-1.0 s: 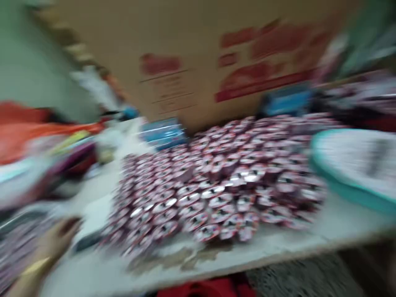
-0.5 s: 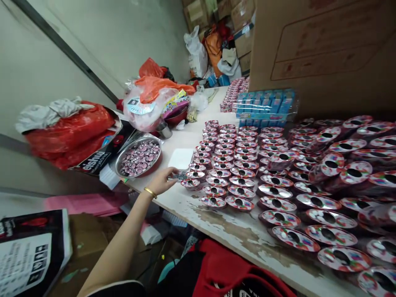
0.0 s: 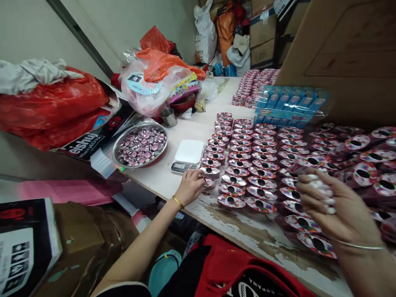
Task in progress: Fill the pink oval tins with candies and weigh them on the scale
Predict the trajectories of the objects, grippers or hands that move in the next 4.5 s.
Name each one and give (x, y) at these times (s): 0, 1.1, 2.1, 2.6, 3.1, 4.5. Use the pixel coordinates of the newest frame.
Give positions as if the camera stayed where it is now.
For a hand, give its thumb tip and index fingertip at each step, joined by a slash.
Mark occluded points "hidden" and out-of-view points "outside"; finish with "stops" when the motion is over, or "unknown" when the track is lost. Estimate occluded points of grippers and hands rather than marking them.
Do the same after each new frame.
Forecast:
handful of pale candies: (321, 191) (234, 170) (223, 166) (212, 162) (197, 150) (190, 143)
pink oval tin: (207, 183) (187, 144) stops
left hand: (204, 187)/(205, 185) (184, 143)/(184, 138) (179, 148)/(180, 141) (190, 149)/(190, 137) (193, 144)/(195, 139) (175, 142)/(175, 139)
right hand: (305, 172)/(307, 172) (231, 157)/(226, 163) (220, 153)/(216, 160) (208, 149)/(204, 157) (191, 136)/(189, 145) (183, 134)/(180, 138)

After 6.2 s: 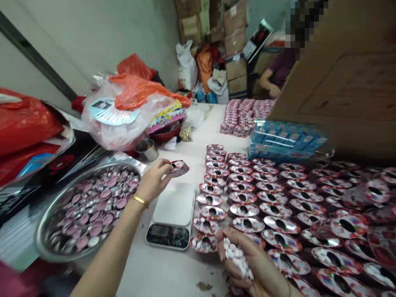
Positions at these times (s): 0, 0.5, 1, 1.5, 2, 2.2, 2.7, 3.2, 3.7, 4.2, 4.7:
handful of pale candies: (237, 257) (254, 250) (270, 243) (263, 286) outside (247, 292) (236, 277) (221, 255) (237, 257) (235, 269) (235, 277)
pink oval tin: (177, 168) (193, 151) stops
pink oval tin: (215, 148) (215, 148) (214, 140) (175, 198) (176, 201) stops
left hand: (173, 172)/(174, 171) (194, 147)/(199, 139) (209, 142)/(211, 137) (171, 203)/(175, 193) (237, 287)/(242, 272) (238, 272)/(234, 267) (230, 251)/(232, 251) (176, 198)/(175, 197) (166, 205)/(168, 197) (197, 236)/(201, 221) (224, 255)/(227, 257)

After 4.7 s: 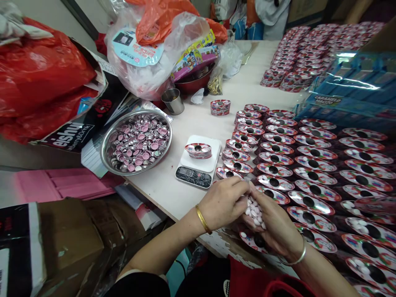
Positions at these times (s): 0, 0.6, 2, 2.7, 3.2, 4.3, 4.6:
handful of pale candies: (254, 212) (252, 204) (298, 207) (307, 266) outside hidden hidden
pink oval tin: (256, 108) (256, 108) (259, 105) (204, 151) (192, 175) stops
white digital scale: (198, 162) (198, 162) (198, 162) (198, 162) (198, 162) (197, 189) (197, 187)
left hand: (244, 196)/(247, 198) (200, 148)/(201, 148) (256, 103)/(256, 102) (198, 142)/(202, 139) (176, 173)/(176, 174) (179, 198)/(180, 193) (179, 197)/(180, 194)
right hand: (252, 181)/(245, 199) (247, 176)/(231, 179) (296, 176)/(270, 180) (297, 231)/(283, 232) (282, 272)/(269, 265) (189, 172)/(188, 177) (186, 171)/(186, 170)

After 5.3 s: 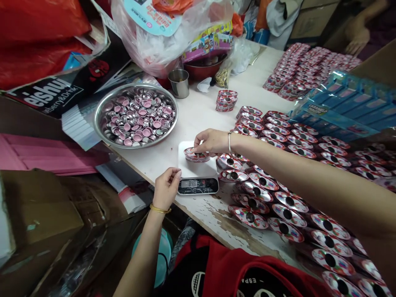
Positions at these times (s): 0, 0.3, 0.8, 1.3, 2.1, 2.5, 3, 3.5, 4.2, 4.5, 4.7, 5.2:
handful of pale candies: hidden (218, 143) hidden hidden (267, 194) (270, 210) (301, 212) (300, 206) (285, 230) hidden hidden hidden
pink oval tin: (196, 154) (196, 154) (196, 154) (196, 154) (196, 154) (200, 150) (225, 103) (223, 107) stops
pink oval tin: (251, 111) (251, 111) (251, 111) (251, 111) (251, 111) (251, 111) (251, 111) (253, 107) (201, 152) (198, 153) stops
left hand: (182, 173)/(181, 172) (178, 174)/(177, 174) (168, 171)/(168, 171) (169, 171)/(169, 171) (170, 163)/(169, 161) (198, 152)/(202, 143) (225, 104)/(228, 95) (252, 104)/(252, 105) (198, 148)/(197, 149) (179, 140)/(179, 134) (171, 157)/(173, 153) (192, 162)/(195, 149)
right hand: (187, 154)/(196, 151) (201, 136)/(205, 140) (215, 157)/(218, 158) (192, 152)/(196, 152) (258, 178)/(261, 182) (260, 183)/(253, 193) (293, 185)/(280, 196) (294, 179)/(278, 189) (279, 204)/(261, 209) (264, 204)/(256, 208) (255, 194)/(252, 197) (202, 144)/(208, 150)

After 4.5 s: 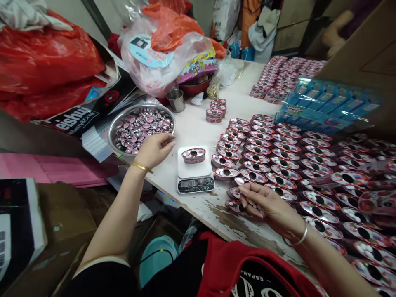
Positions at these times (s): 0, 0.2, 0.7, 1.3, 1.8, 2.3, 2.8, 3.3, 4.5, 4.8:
handful of pale candies: hidden hidden hidden hidden (219, 144) hidden hidden hidden (206, 144) hidden
left hand: (174, 144)/(175, 140) (169, 159)/(171, 157) (187, 162)/(189, 152) (182, 162)/(181, 152) (168, 170)/(166, 163) (171, 173)/(169, 167) stops
right hand: (242, 187)/(240, 194) (233, 180)/(236, 185) (193, 146)/(198, 150) (187, 153)/(190, 149) (208, 141)/(210, 140) (188, 148)/(192, 151) (192, 151)/(188, 150) (189, 155)/(189, 149) (194, 141)/(196, 145) (212, 148)/(211, 147)

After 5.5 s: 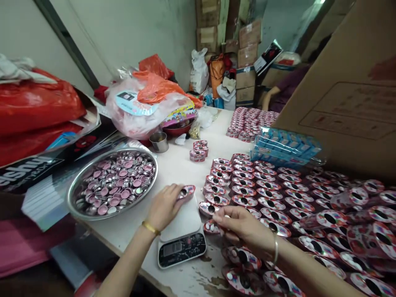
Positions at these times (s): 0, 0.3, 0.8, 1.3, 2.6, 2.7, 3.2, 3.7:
pink oval tin: (185, 193) (199, 161) stops
pink oval tin: (222, 163) (222, 163) (225, 161) (192, 195) (181, 213) stops
left hand: (184, 197)/(187, 187) (197, 163)/(199, 158) (223, 159)/(224, 158) (186, 188)/(186, 189) (153, 234)/(155, 228) (150, 234)/(152, 226) (162, 229)/(162, 211) (177, 221)/(175, 204)
right hand: (213, 216)/(218, 224) (262, 225)/(263, 237) (268, 220)/(267, 235) (260, 235)/(260, 245) (178, 199)/(184, 202) (187, 193)/(193, 198) (194, 201)/(203, 205) (176, 205)/(178, 211)

